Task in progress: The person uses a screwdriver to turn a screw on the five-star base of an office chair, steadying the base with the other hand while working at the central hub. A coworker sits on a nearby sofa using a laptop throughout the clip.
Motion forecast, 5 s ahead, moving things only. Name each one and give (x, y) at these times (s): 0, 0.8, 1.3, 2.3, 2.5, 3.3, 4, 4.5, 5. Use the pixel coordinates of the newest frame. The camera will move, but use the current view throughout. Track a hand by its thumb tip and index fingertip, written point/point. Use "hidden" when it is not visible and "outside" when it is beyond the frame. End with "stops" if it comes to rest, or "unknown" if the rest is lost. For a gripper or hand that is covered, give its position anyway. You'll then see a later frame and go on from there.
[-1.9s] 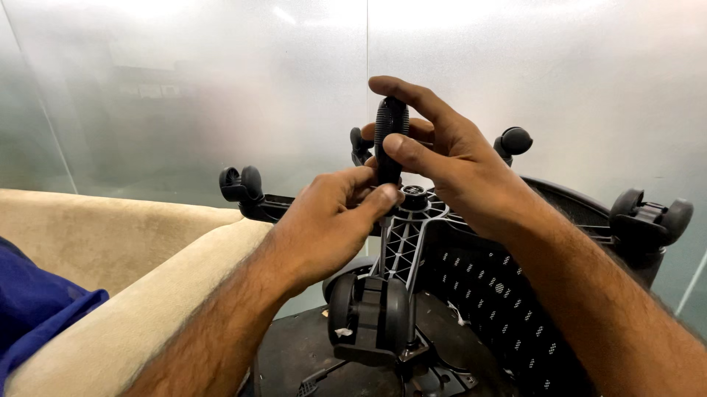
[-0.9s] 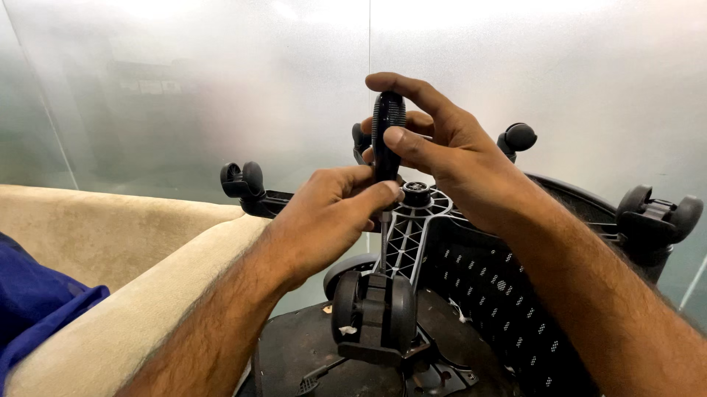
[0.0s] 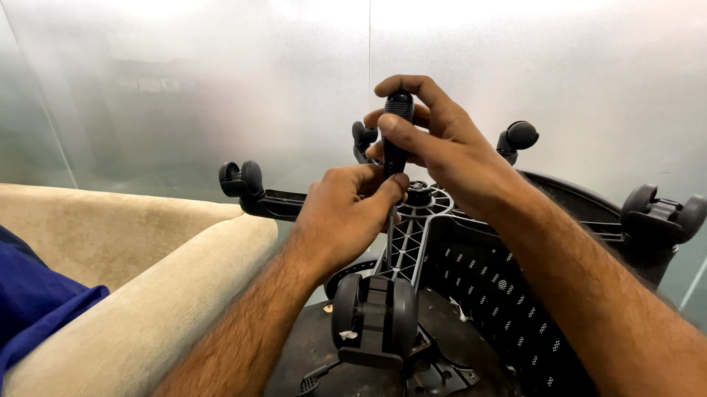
black-handled screwdriver: (394, 165) (390, 172) (387, 169) (389, 167) (392, 164) (388, 169) (390, 167) (387, 168) (402, 140)
left hand: (402, 183)/(395, 207) (407, 195)/(382, 196) (404, 197)/(376, 201) (408, 192)/(376, 200) (400, 180)/(399, 199) (405, 193)/(375, 197) (402, 192)/(391, 198) (394, 198)/(386, 203) (426, 167)/(413, 182)
right hand: (387, 124)/(378, 91) (374, 142)/(373, 99) (374, 146)/(371, 95) (375, 143)/(372, 96) (390, 128)/(378, 87) (378, 147)/(376, 97) (388, 137)/(381, 86) (393, 123)/(375, 81) (400, 96)/(397, 31)

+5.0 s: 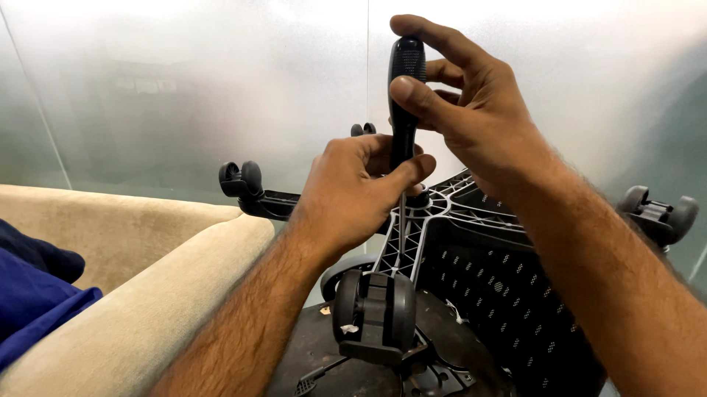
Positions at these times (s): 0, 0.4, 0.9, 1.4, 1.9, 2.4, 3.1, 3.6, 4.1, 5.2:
black-handled screwdriver: (402, 139) (407, 169) (406, 165) (408, 167) stops
left hand: (426, 167)/(413, 182) (424, 191)/(423, 200) (415, 174)/(423, 200) (416, 180)/(421, 194) (415, 174)/(427, 194) (416, 180)/(421, 181) (424, 204)/(392, 202) (429, 198)/(395, 197) (423, 205)/(398, 195) (423, 192)/(392, 191)
right hand: (401, 96)/(399, 30) (396, 136)/(399, 90) (417, 122)/(394, 79) (417, 119)/(399, 81) (420, 116)/(397, 79) (418, 117)/(397, 84) (387, 137)/(391, 95) (396, 127)/(391, 91) (404, 135)/(396, 86) (391, 140)/(391, 93)

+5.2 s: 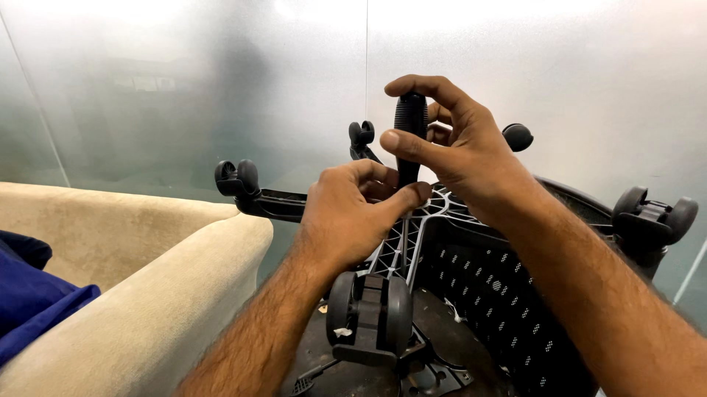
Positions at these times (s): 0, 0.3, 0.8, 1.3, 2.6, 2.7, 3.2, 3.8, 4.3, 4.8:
left hand: (420, 195)/(390, 194) (408, 186)/(411, 190) (413, 187)/(415, 201) (412, 183)/(417, 196) (423, 193)/(401, 196) (416, 189)/(406, 199) (418, 190)/(409, 192) (415, 188)/(409, 200) (415, 192)/(410, 197) (412, 193)/(407, 204)
right hand: (388, 144)/(388, 97) (414, 125)/(397, 81) (411, 124)/(392, 84) (404, 126)/(389, 85) (392, 140)/(393, 99) (406, 123)/(392, 92) (409, 127)/(395, 93) (422, 113)/(394, 92) (424, 112)/(396, 90) (419, 108)/(398, 93)

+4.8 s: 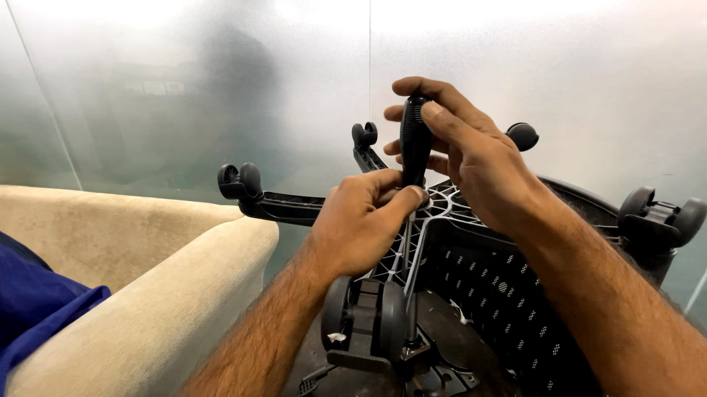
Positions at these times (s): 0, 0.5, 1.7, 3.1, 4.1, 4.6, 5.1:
black-handled screwdriver: (414, 171) (412, 168) (410, 168) (405, 157) (404, 165) (409, 166) (414, 165)
left hand: (418, 194)/(413, 205) (416, 191)/(417, 201) (413, 181)/(420, 199) (411, 174)/(419, 178) (415, 180)/(410, 195) (427, 180)/(393, 175) (418, 183)/(411, 172)
right hand: (425, 110)/(404, 95) (427, 115)/(402, 91) (422, 116)/(399, 86) (408, 126)/(399, 72) (411, 119)/(390, 91) (406, 117)/(392, 95) (404, 122)/(397, 99)

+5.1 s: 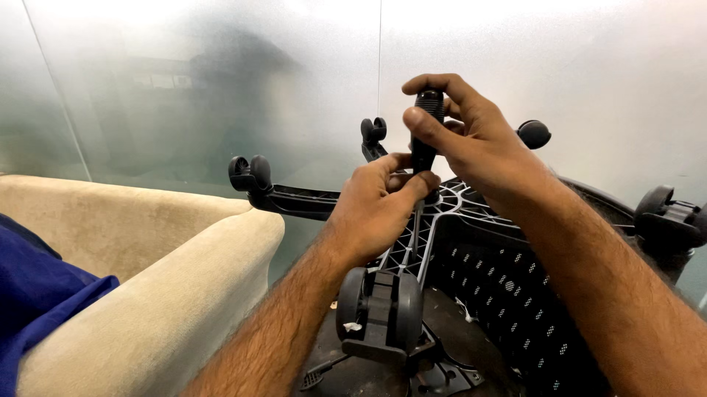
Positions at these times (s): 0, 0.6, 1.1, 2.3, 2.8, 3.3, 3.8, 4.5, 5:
black-handled screwdriver: (422, 162) (417, 164) (405, 136) (408, 164) (404, 160) stops
left hand: (426, 180)/(419, 169) (424, 185)/(416, 185) (424, 149)/(421, 156) (420, 179)/(408, 191) (417, 169)/(407, 179) (417, 176)/(407, 183) (416, 176)/(409, 187) (422, 176)/(401, 179) (423, 179)/(407, 186)
right hand: (413, 118)/(407, 95) (423, 116)/(405, 84) (407, 97)/(398, 43) (387, 139)/(393, 96) (392, 133)/(385, 95) (404, 117)/(387, 85) (404, 120)/(390, 81) (389, 133)/(385, 87) (402, 129)/(392, 86)

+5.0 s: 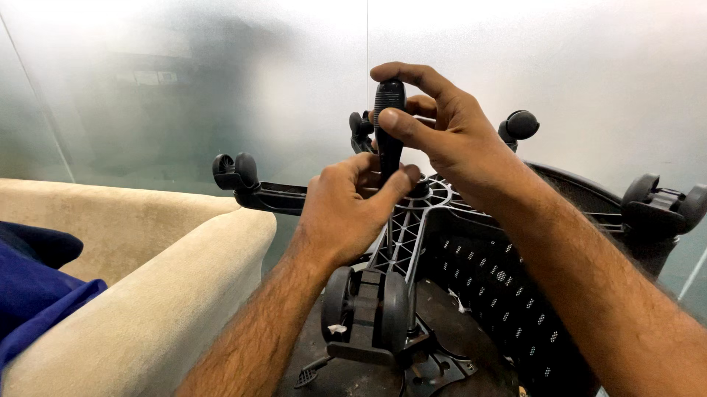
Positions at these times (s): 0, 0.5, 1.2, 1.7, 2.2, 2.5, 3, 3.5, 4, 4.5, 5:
black-handled screwdriver: (389, 159) (395, 158) (396, 156) (398, 160) (398, 158) (403, 156) (396, 157) (397, 160) (398, 159) (398, 161) (399, 124)
left hand: (411, 175)/(396, 182) (408, 176)/(407, 182) (408, 175)/(395, 178) (424, 181)/(401, 185) (422, 184)/(393, 179) (401, 175)/(403, 190) (405, 176)/(398, 183) (406, 177)/(394, 185) (421, 190)/(398, 189) (420, 182)/(388, 183) (399, 138)/(408, 145)
right hand: (389, 124)/(378, 80) (393, 111)/(376, 80) (391, 126)/(389, 79) (386, 131)/(384, 81) (394, 117)/(387, 80) (410, 110)/(390, 77) (403, 112)/(385, 80) (381, 132)/(380, 86) (384, 127)/(383, 84) (388, 134)/(387, 82) (401, 99)/(404, 26)

